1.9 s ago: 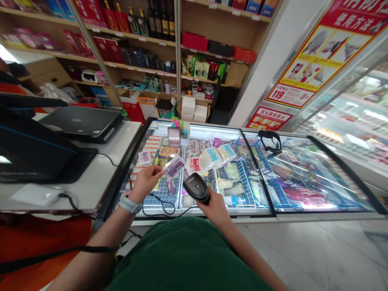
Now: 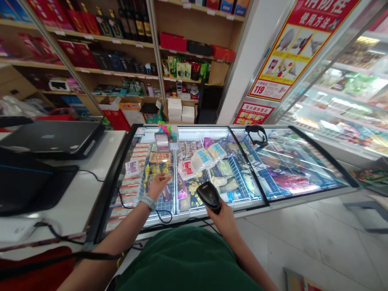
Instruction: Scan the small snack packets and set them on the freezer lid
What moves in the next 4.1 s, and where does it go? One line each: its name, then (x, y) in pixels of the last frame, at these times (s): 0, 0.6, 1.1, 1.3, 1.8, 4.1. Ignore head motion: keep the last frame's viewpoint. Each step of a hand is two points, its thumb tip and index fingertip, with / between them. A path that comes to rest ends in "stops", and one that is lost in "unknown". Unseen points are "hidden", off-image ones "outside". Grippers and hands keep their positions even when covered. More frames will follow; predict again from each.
black barcode scanner: (209, 196) (232, 197) (231, 193) (225, 192) (202, 194) (219, 196)
red-label snack packet: (187, 168) (189, 168) (183, 171) (178, 171) (175, 174) (132, 167)
left hand: (171, 176)/(166, 176) (197, 175)/(181, 168) (186, 178)/(176, 173) (179, 181)/(171, 170) (171, 184)/(166, 172) (181, 176)/(167, 168)
right hand: (208, 207)/(210, 201) (229, 204)/(230, 202) (228, 200)/(229, 200) (223, 201)/(224, 199) (205, 206)/(204, 199) (217, 204)/(219, 202)

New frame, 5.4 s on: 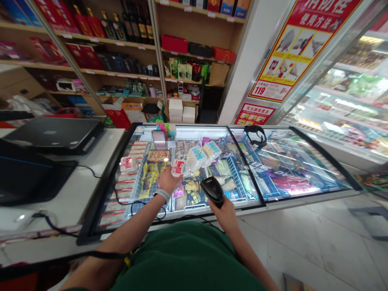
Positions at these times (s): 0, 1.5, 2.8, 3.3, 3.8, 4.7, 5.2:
black barcode scanner: (213, 191) (180, 186) (184, 190) (198, 194) (212, 197) (192, 192) (184, 189)
red-label snack packet: (178, 167) (158, 170) (123, 163) stops
blue-label snack packet: hidden (180, 167) (180, 167) (180, 167) (182, 167) (169, 175) (164, 173)
left hand: (181, 175)/(173, 169) (155, 179)/(152, 166) (129, 167)/(120, 168) (168, 171)/(153, 162) (191, 172)/(174, 163) (169, 185)/(165, 169) (163, 183)/(160, 166)
right hand: (210, 199)/(212, 197) (183, 197)/(183, 191) (185, 202)/(186, 196) (197, 205)/(199, 200) (211, 208)/(213, 204) (195, 205)/(196, 199) (187, 201)/(189, 195)

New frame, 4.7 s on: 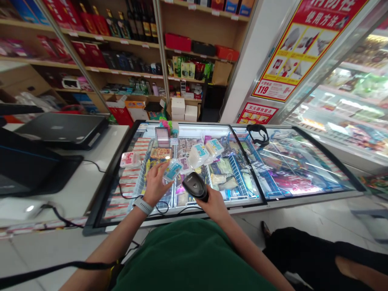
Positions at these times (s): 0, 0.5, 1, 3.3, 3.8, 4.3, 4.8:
black barcode scanner: (195, 186) (187, 183) (185, 182) (197, 195) (190, 190) (183, 186) (182, 186)
blue-label snack packet: (173, 170) (167, 168) (167, 167) (126, 158) stops
purple-label snack packet: (185, 165) (185, 165) (185, 165) (184, 164) (168, 166) (162, 171) (161, 172)
left hand: (172, 180)/(169, 164) (167, 177)/(164, 161) (166, 176)/(163, 160) (191, 169)/(180, 162) (171, 175)/(165, 160) (161, 180)/(159, 162) (159, 180)/(159, 162)
right hand: (198, 199)/(199, 193) (190, 195)/(192, 189) (188, 193)/(189, 188) (201, 207)/(203, 202) (195, 202)/(195, 197) (189, 198)/(189, 192) (188, 196)/(188, 191)

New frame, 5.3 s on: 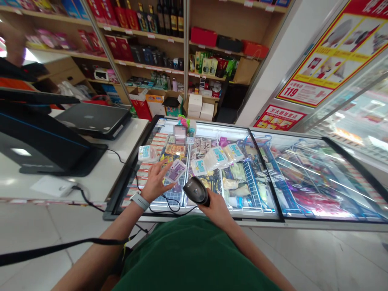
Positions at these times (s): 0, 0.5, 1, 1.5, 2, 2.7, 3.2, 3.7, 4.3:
black barcode scanner: (196, 192) (199, 194) (196, 194) (199, 196) (213, 198) (221, 197) (205, 191) (201, 190) (199, 189)
purple-label snack packet: (175, 171) (164, 163) (154, 156) (145, 149) stops
blue-label snack packet: (199, 167) (199, 167) (199, 167) (199, 167) (199, 167) (194, 168) (183, 169) (181, 169) (177, 166)
right hand: (200, 204)/(202, 199) (200, 205)/(201, 199) (199, 207)/(199, 201) (200, 208)/(202, 203) (214, 210)/(215, 205) (221, 209)/(223, 204) (208, 205)/(209, 199) (203, 202)/(204, 196) (202, 202)/(203, 194)

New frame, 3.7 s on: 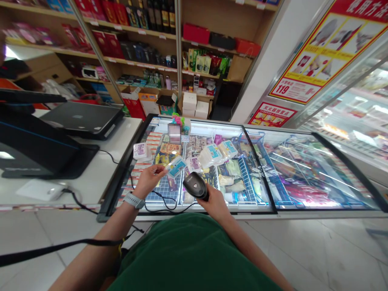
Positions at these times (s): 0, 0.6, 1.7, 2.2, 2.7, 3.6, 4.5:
black barcode scanner: (196, 186) (195, 186) (198, 190) (217, 196) (223, 197) (200, 190) (192, 187)
blue-label snack packet: (176, 167) (172, 165) (150, 154) (140, 149) stops
purple-label snack packet: (194, 163) (194, 163) (194, 163) (194, 163) (194, 164) (173, 169) (169, 170)
right hand: (199, 198)/(199, 192) (197, 198)/(198, 191) (199, 202)/(201, 197) (217, 208)/(219, 204) (223, 209)/(224, 204) (201, 202)/(203, 196) (195, 199)/(196, 194)

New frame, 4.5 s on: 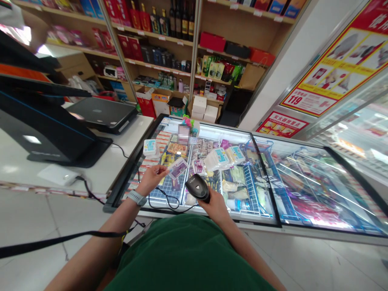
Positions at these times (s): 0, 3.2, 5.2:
black barcode scanner: (198, 188) (223, 203) (191, 196)
purple-label snack packet: (178, 169) (152, 146) (152, 146)
purple-label snack packet: (198, 167) (196, 177) (142, 148)
left hand: (170, 171)/(167, 172) (194, 172)/(192, 173) (146, 153)/(138, 149)
right hand: (200, 200)/(201, 195) (224, 215)/(224, 209) (195, 209)/(194, 201)

